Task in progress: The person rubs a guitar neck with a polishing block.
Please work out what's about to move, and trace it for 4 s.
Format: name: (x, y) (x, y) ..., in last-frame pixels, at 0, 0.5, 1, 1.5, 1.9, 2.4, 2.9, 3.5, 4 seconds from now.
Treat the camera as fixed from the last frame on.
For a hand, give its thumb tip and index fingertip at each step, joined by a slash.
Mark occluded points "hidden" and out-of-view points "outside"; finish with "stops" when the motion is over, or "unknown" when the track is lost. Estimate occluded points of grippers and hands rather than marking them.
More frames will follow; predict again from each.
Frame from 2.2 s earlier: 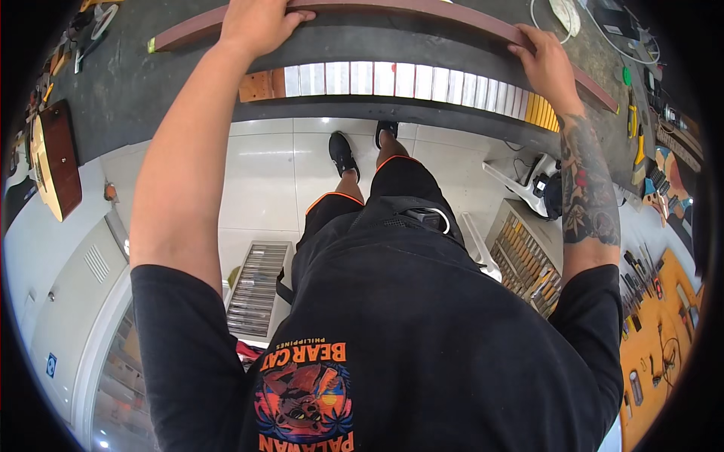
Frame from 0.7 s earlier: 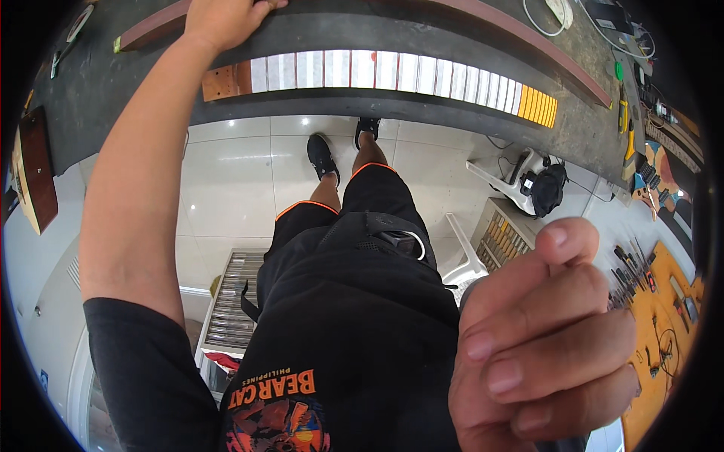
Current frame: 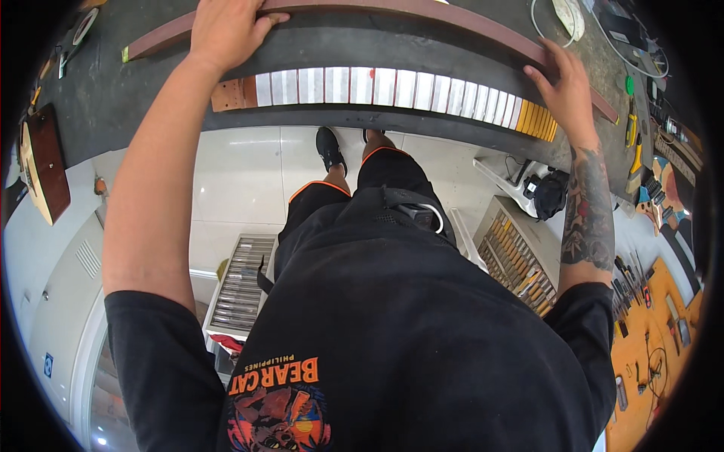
long reddish-brown sanding beam: (403, 6) (405, 8) (412, 78) (409, 108) (413, 106) (454, 116) (451, 120) (455, 119) (442, 117)
left hand: (280, 20)/(267, 2) (274, 18)/outside (237, 90)/(253, 54) (257, 119)/(275, 86) (258, 117)/(273, 85) (307, 121)/(325, 88) (302, 127)/(322, 92) (317, 125)/(336, 94) (305, 129)/(325, 93)
right hand: (529, 67)/(542, 41) (523, 62)/(528, 43) (565, 141)/(566, 115) (534, 148)/(535, 122) (523, 141)/(530, 117) (543, 151)/(550, 129) (547, 155)/(548, 130) (553, 154)/(553, 128) (547, 153)/(546, 131)

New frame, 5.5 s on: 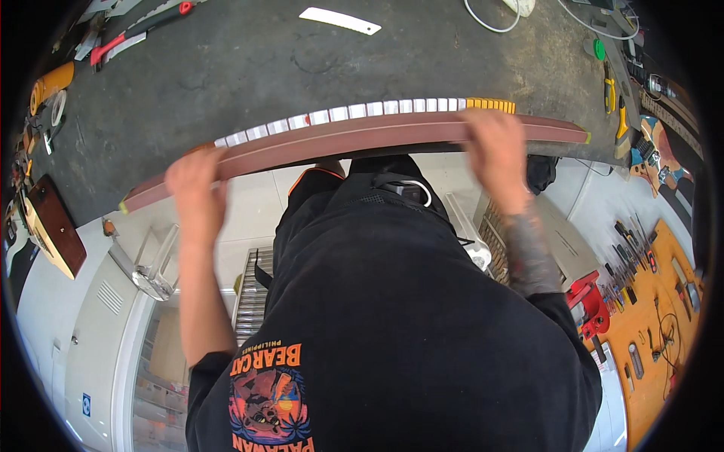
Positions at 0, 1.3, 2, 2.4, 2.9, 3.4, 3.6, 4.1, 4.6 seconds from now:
long reddish-brown sanding beam: (348, 137) (359, 122) (285, 148) (311, 148) (319, 148) (346, 144) (312, 155) (305, 152) (290, 154)
left hand: (221, 179)/(223, 148) (227, 165)/(231, 134) (186, 189)/(182, 163) (205, 184)/(205, 157) (213, 182)/(213, 156) (235, 178)/(238, 150) (207, 189)/(207, 163) (196, 193)/(196, 166) (188, 193)/(186, 165)
right hand: (469, 138)/(459, 113) (483, 129)/(475, 102) (410, 141)/(397, 114) (452, 142)/(440, 118) (458, 146)/(446, 126) (478, 147)/(468, 125) (446, 150)/(436, 127) (434, 145)/(421, 123) (422, 147)/(408, 121)

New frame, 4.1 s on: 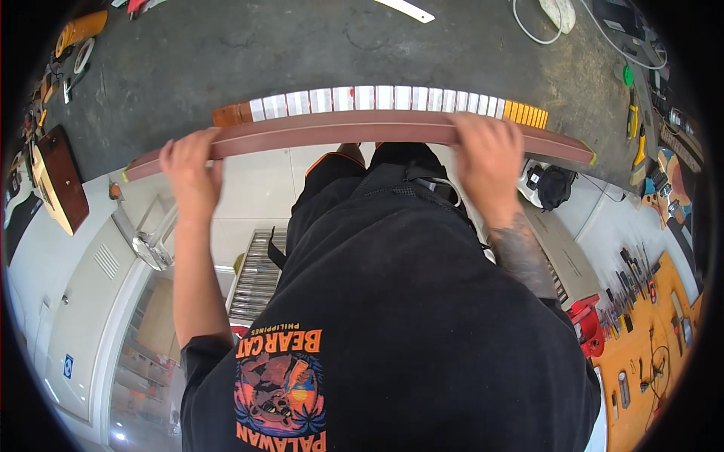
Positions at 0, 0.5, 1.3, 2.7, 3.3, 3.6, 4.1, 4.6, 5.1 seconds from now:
long reddish-brown sanding beam: (342, 127) (327, 126) (443, 115) (372, 105) (433, 110) (316, 122) (323, 127) (335, 124) (350, 117)
left hand: (217, 156)/(223, 127) (209, 155)/(212, 125) (301, 132)/(315, 101) (233, 133)/(240, 103) (290, 126)/(305, 97) (198, 151)/(201, 123) (209, 152)/(211, 127) (220, 150)/(223, 121) (226, 142)/(230, 114)
right hand: (469, 140)/(461, 115) (458, 140)/(449, 111) (542, 141)/(539, 117) (491, 127)/(487, 100) (538, 135)/(534, 110) (449, 132)/(438, 106) (459, 138)/(447, 112) (473, 140)/(464, 114) (475, 136)/(469, 111)

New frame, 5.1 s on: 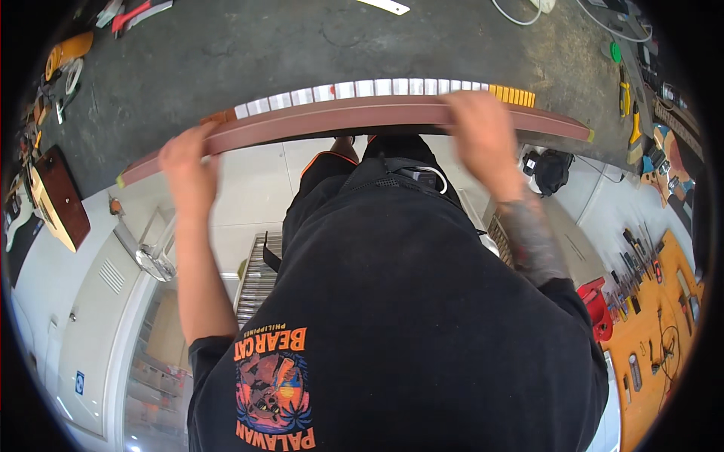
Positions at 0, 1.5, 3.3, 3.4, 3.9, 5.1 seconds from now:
long reddish-brown sanding beam: (333, 115) (380, 98) (389, 118) (408, 117) (416, 115) (409, 100)
left hand: (216, 150)/(217, 123) (246, 135)/(255, 101) (264, 148)/(269, 118) (291, 141)/(299, 110) (301, 140)/(312, 107) (279, 131)/(290, 99)
right hand: (460, 123)/(451, 98) (501, 113)/(492, 87) (500, 132)/(489, 107) (522, 134)/(514, 109) (526, 132)/(522, 108) (516, 117)/(510, 91)

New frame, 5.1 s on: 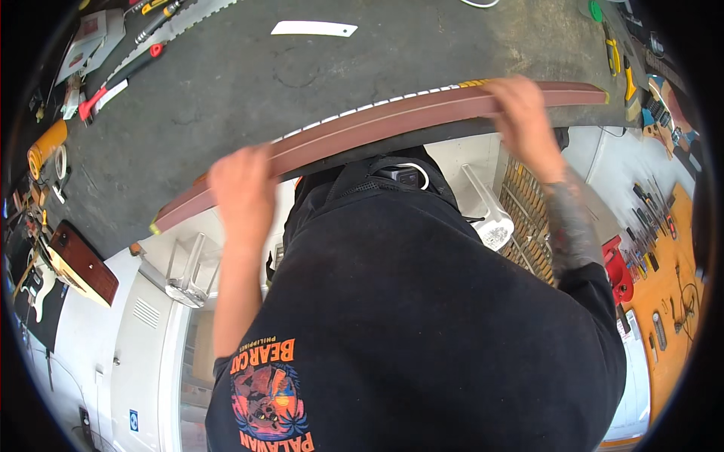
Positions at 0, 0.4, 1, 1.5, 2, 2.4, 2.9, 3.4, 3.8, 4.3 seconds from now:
long reddish-brown sanding beam: (380, 122) (410, 110) (357, 219) (345, 217) (308, 52) (295, 49) (288, 51) (299, 46) stops
left hand: (267, 176)/(267, 146) (303, 159)/(303, 132) (253, 249)/(257, 228) (241, 256)/(240, 242) (217, 111)/(208, 91) (226, 102)/(202, 87) (222, 109)/(198, 102) (223, 103)/(199, 96) stops
right hand: (497, 110)/(484, 86) (524, 103)/(514, 77) (475, 206)/(474, 192) (480, 186)/(475, 174) (437, 33)/(431, 9) (404, 35)/(405, 6) (405, 34)/(405, 6) (406, 27)/outside stops

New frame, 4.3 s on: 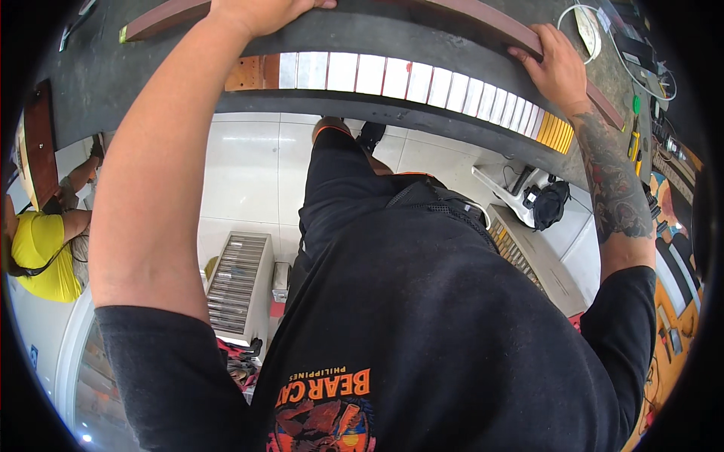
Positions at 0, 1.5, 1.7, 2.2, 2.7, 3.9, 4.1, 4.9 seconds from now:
long reddish-brown sanding beam: (436, 2) (468, 56) (456, 93) (444, 95) (463, 111) (434, 114) (488, 122) (380, 107)
left hand: (324, 1)/outside (319, 44)/(312, 17) (328, 82)/(328, 57) (319, 91)/(321, 62) (337, 101)/(350, 75) (298, 115)/(316, 86) (380, 108)/(400, 89) (231, 125)/(247, 83)
right hand: (515, 48)/(527, 29) (562, 115)/(571, 93) (542, 140)/(547, 117) (533, 137)/(536, 113) (544, 151)/(546, 128) (533, 154)/(527, 125) (564, 162)/(563, 136) (494, 142)/(488, 117)

